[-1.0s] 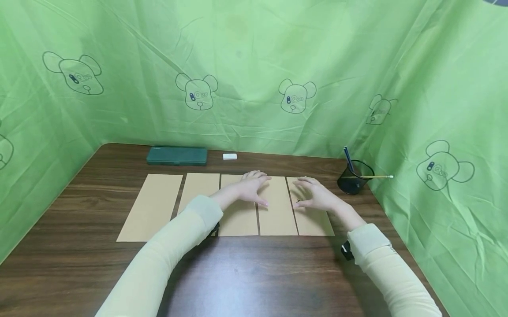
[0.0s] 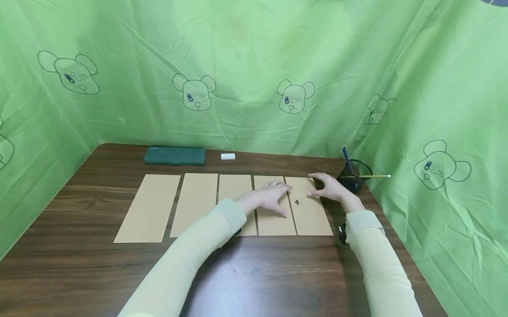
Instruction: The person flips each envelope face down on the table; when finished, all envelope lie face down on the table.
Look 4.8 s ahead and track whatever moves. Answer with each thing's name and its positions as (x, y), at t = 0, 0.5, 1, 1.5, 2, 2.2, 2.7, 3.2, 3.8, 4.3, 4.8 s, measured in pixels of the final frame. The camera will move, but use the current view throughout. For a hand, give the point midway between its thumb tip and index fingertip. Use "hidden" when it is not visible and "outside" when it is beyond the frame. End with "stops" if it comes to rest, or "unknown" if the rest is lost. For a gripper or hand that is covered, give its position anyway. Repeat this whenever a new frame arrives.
brown paper envelope with a small logo: (308, 205) (308, 205) (308, 205) (310, 207) (311, 212) (311, 213) (309, 211) (309, 206) (312, 198) stops
left hand: (290, 202) (290, 206) (289, 207) (290, 199) (289, 190) (289, 187) (285, 185) (284, 179) (288, 168) (293, 162) (299, 182)
right hand: (309, 185) (308, 186) (312, 183) (314, 183) (312, 186) (309, 188) (303, 192) (298, 194) (306, 186) (311, 182) (317, 181)

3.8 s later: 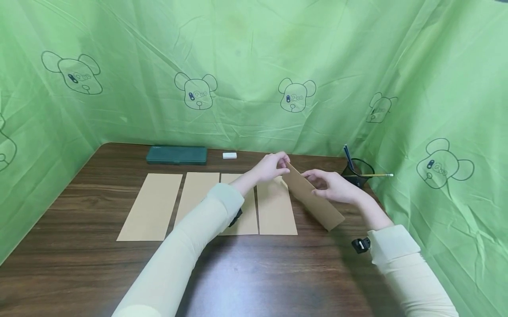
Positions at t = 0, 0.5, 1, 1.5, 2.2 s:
left hand: (289, 167) (295, 161) (300, 181) (295, 197) (292, 205)
right hand: (307, 185) (313, 181) (318, 180) (320, 188) (318, 201)

